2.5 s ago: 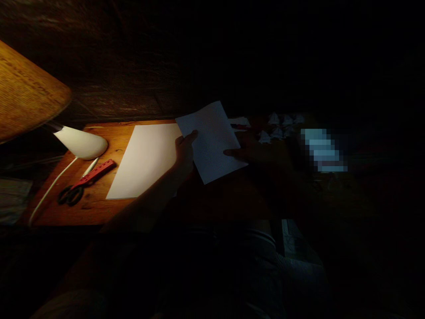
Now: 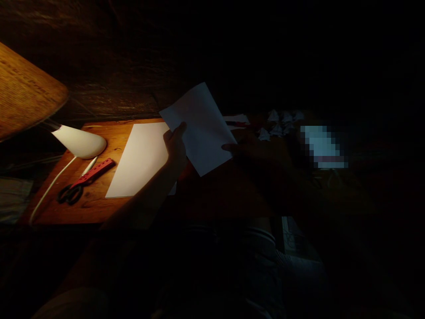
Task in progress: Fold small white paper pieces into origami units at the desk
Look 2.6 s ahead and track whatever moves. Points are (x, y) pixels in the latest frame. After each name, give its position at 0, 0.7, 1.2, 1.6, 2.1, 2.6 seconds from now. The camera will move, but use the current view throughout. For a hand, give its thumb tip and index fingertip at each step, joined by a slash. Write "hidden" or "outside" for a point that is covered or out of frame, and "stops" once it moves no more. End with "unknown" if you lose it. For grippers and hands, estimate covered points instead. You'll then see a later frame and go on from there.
folded white paper sheet: (199, 129) (197, 128) (194, 127) (192, 127) (208, 140) (214, 148)
left hand: (186, 119)/(184, 126) (181, 118)/(181, 125) (177, 117)/(177, 123) (176, 117)/(176, 122) (195, 125)/(193, 130) (206, 131)/(201, 127)
right hand: (219, 147)/(225, 150) (220, 142)/(226, 151) (221, 140)/(227, 150) stops

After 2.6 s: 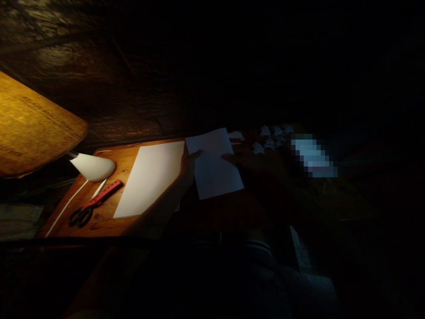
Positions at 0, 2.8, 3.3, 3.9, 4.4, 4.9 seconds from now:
folded white paper sheet: (214, 164) (221, 172) (217, 168) (213, 164) (211, 161) (207, 157)
right hand: (221, 156)/(223, 160) (229, 145)/(230, 151) (224, 148)/(232, 157) (222, 152)/(230, 159) (223, 154)/(229, 161) (223, 155)/(225, 160)

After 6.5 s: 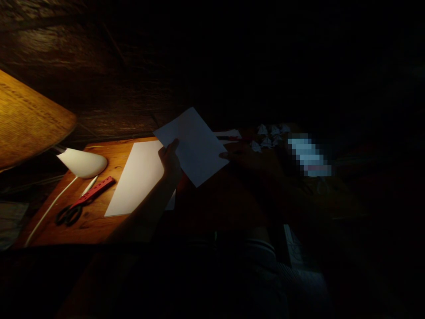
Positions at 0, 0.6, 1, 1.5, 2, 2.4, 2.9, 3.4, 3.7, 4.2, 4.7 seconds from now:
folded white paper sheet: (193, 147) (201, 153) (216, 170) (217, 171) (218, 171) (210, 155) (217, 163) (218, 170) (216, 169) stops
left hand: (179, 139)/(177, 143) (189, 143)/(187, 145) (208, 154)/(206, 152) (208, 155)/(206, 153) (209, 155)/(206, 152) (198, 145)/(196, 147) (175, 139)/(173, 140) (218, 173)/(221, 155) (214, 169)/(216, 154) stops
right hand: (218, 155)/(223, 160) (218, 152)/(220, 158) (222, 144)/(228, 154) (226, 141)/(236, 152) (232, 139)/(235, 145) (221, 155)/(221, 154) (231, 150)/(228, 148) (225, 156)/(220, 150) (221, 163)/(217, 154) (215, 173)/(215, 153) (214, 174)/(216, 154)

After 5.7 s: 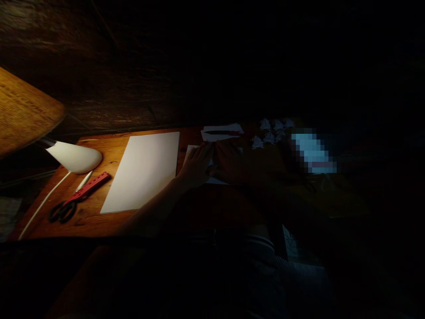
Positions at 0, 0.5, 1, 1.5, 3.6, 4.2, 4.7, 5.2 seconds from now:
folded white paper sheet: (214, 165) (214, 165) (214, 164) (214, 164) (214, 165) (214, 165) (214, 166) (208, 174)
left hand: (211, 167)/(213, 148) (211, 166)/(215, 147) (210, 165)/(214, 147) (210, 163)/(213, 148) (204, 158)/(192, 141) (213, 164)/(213, 153) (217, 165)/(216, 152) (216, 166)/(215, 151)
right hand: (206, 172)/(213, 147) (206, 172)/(213, 148) (205, 169)/(214, 147) (205, 166)/(215, 147) (228, 155)/(233, 151) (229, 156)/(225, 148) (224, 157)/(221, 149) (222, 161)/(218, 157)

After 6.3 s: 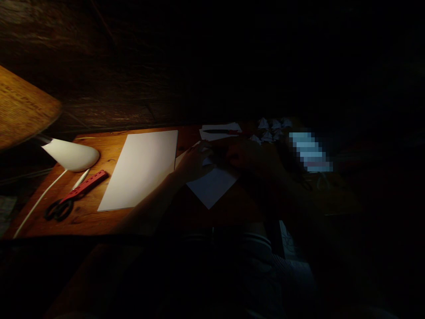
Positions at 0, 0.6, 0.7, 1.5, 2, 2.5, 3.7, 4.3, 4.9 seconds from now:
left hand: (213, 166)/(214, 157) (213, 166)/(217, 163) (214, 166)/(217, 163) (213, 166)/(218, 162) (214, 167)/(220, 163) (218, 173)/(225, 169) (208, 158)/(205, 143) (209, 158)/(205, 142) (207, 157)/(200, 140)
right hand: (231, 159)/(224, 162) (241, 168)/(235, 171) (242, 169)/(236, 172) (248, 172)/(239, 176) (233, 164)/(231, 161) (227, 170)/(229, 161) (227, 170)/(229, 163) (234, 178)/(229, 165) (233, 179)/(228, 165)

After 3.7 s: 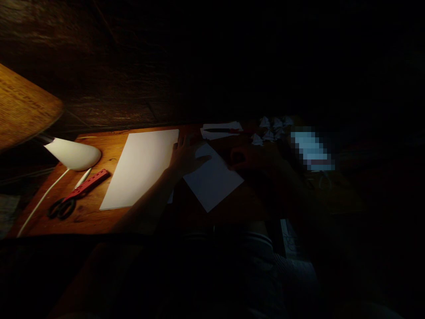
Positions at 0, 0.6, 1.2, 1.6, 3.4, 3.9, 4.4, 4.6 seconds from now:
folded white paper sheet: (209, 175) (209, 174) (209, 174) (211, 176) (197, 179) stops
small knife: (224, 130) (224, 130) (224, 130) (224, 130) hidden hidden hidden (251, 94)
left hand: (210, 157)/(206, 142) (210, 157)/(206, 141) (208, 156)/(201, 139) (205, 155)/(205, 143) (204, 167)/(210, 162) (204, 185)/(211, 174) stops
right hand: (229, 169)/(231, 162) (235, 177)/(231, 164) (235, 178)/(229, 164) (232, 175)/(229, 163) (249, 130)/(249, 127) (248, 125)/(248, 122) unknown

